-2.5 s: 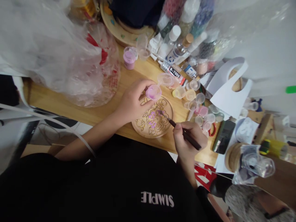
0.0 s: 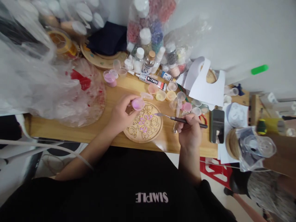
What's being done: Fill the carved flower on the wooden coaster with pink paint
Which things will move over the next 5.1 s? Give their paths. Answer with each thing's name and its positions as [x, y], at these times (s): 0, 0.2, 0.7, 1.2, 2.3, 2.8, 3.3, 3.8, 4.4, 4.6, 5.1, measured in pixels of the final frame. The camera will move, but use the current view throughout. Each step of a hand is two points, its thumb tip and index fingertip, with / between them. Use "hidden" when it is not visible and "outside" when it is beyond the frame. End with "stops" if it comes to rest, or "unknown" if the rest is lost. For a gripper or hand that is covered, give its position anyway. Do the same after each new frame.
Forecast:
small clear lidded cup of pink paint: [138, 104] [139, 105] [139, 108] [138, 106] [133, 100] stops
palette knife with dark handle: [181, 120] [179, 119] [167, 121] [162, 112] [171, 122] [168, 126] [167, 126] [168, 127] [167, 128] [166, 128] [167, 130]
left hand: [137, 108]/[140, 100] [138, 107]/[142, 101] [140, 107]/[145, 104] [140, 106]/[142, 101] [133, 105]/[133, 95] stops
right hand: [184, 113]/[185, 123] [184, 111]/[181, 121] [159, 114]/[158, 120] [161, 105]/[162, 115] [170, 117]/[171, 123] [165, 121]/[165, 127] [164, 122]/[164, 128] [165, 122]/[165, 128] [162, 124]/[162, 128] [162, 124]/[161, 129] [163, 127]/[162, 131]

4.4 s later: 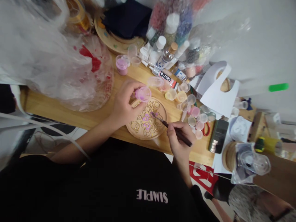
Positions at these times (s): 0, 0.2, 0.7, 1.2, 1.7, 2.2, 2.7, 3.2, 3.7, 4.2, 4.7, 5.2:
palette knife with dark handle: [172, 129] [171, 130] [172, 132] [174, 133] [176, 132] [175, 132] [174, 128] [174, 128] [173, 129] [174, 132] [178, 130] [185, 127]
right hand: [169, 125]/[167, 129] [168, 125]/[166, 129] [168, 128]/[167, 132] [170, 128]/[169, 132] [172, 126]/[171, 131] [171, 127]/[170, 131] [171, 124]/[170, 128] [171, 123]/[169, 128] [169, 124]/[168, 129] [170, 126]/[169, 131] [176, 126]/[175, 130] [185, 123]/[184, 127]

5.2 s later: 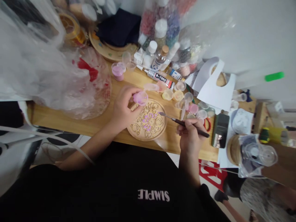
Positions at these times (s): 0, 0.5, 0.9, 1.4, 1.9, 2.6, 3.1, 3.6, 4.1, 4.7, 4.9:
small clear lidded cup of pink paint: [141, 98] [145, 104] [147, 106] [145, 106] [168, 137] [163, 124] [153, 112] [142, 98] stops
palette knife with dark handle: [184, 125] [179, 125] [173, 127] [170, 126] [250, 210] [213, 157] [184, 125] [186, 130] [183, 133] [180, 136] [180, 136]
left hand: [139, 102]/[142, 94] [144, 105]/[147, 101] [146, 106]/[150, 102] [146, 104]/[150, 102] [166, 128]/[187, 129] [161, 122]/[176, 117] [154, 113]/[158, 105] [141, 102]/[146, 94] [144, 103]/[142, 91] stops
right hand: [184, 121]/[184, 125] [177, 120]/[179, 122] [166, 125]/[167, 124] [164, 119]/[162, 126] [243, 188]/[232, 209] [213, 145]/[202, 157] [188, 118]/[183, 127] [189, 125]/[186, 132] [183, 127]/[181, 132] [179, 131]/[177, 135] [178, 132]/[177, 135]

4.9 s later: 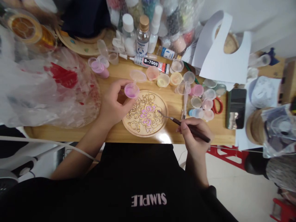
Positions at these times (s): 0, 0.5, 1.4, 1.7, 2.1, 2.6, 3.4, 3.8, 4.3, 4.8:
small clear lidded cup of pink paint: [132, 91] [132, 91] [132, 91] [131, 91] [131, 91] [131, 91] [134, 93] [136, 98] stops
palette knife with dark handle: [184, 126] [183, 127] [181, 130] [179, 129] [179, 131] [178, 131] [195, 125] [175, 126] [166, 128] [175, 128]
left hand: [138, 97]/[132, 83] [137, 98]/[133, 85] [135, 97]/[132, 85] [135, 97]/[132, 85] [136, 97]/[132, 85] [135, 97]/[132, 84] [136, 98]/[135, 87] [136, 100]/[140, 93] stops
right hand: [180, 122]/[180, 126] [178, 125]/[178, 125] [177, 128]/[175, 129] [175, 128]/[174, 129] [175, 130]/[174, 130] [174, 130]/[173, 130] [197, 119]/[195, 126] [166, 120]/[170, 119] [158, 125]/[156, 127] [165, 123]/[165, 124]

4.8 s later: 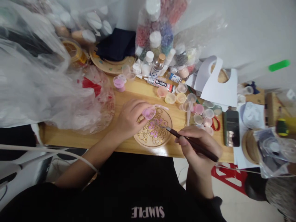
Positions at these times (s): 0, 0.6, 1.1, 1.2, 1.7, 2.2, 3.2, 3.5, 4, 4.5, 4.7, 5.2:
palette knife with dark handle: [186, 141] [181, 129] [175, 127] [174, 127] [181, 130] [188, 144] [182, 149] [181, 149] [184, 151] [183, 148] [182, 147] [190, 145]
left hand: [147, 113]/[153, 107] [146, 113]/[154, 108] [145, 113]/[155, 109] [145, 113]/[154, 109] [147, 113]/[152, 108] [146, 112]/[154, 106] [147, 113]/[151, 106] [146, 113]/[150, 105] [148, 113]/[148, 104] [147, 113]/[150, 105] stops
right hand: [176, 135]/[177, 136] [181, 125]/[179, 129] [178, 121]/[178, 132] [177, 122]/[177, 132] [187, 125]/[184, 133] [186, 142]/[186, 143] [180, 148]/[179, 149] [178, 148]/[178, 148] [180, 150]/[180, 149] [181, 147]/[180, 146] [179, 145]/[178, 145] [188, 141]/[185, 143]

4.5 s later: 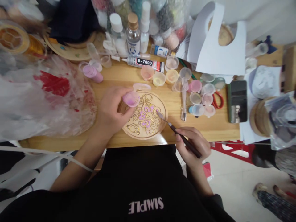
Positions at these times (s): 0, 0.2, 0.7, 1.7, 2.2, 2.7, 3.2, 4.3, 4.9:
small clear lidded cup of pink paint: [131, 99] [132, 99] [132, 99] [133, 100] [133, 100] [134, 105] [138, 108] [131, 98] [134, 100]
palette knife with dark handle: [179, 134] [177, 133] [186, 130] [184, 127] [191, 128] [173, 130] [174, 119] [187, 124] [183, 126]
left hand: [133, 103]/[134, 92] [132, 102]/[135, 93] [133, 103]/[135, 93] [133, 104]/[135, 94] [132, 103]/[135, 94] [131, 104]/[138, 96] [137, 107]/[142, 99] [133, 101]/[132, 92] [135, 104]/[135, 95]
right hand: [176, 133]/[174, 133] [174, 132]/[171, 132] [183, 126]/[181, 129] [180, 122]/[177, 129] [190, 121]/[187, 127] [168, 122]/[163, 129] [176, 107]/[169, 123] [188, 117]/[182, 125] [178, 120]/[177, 128]

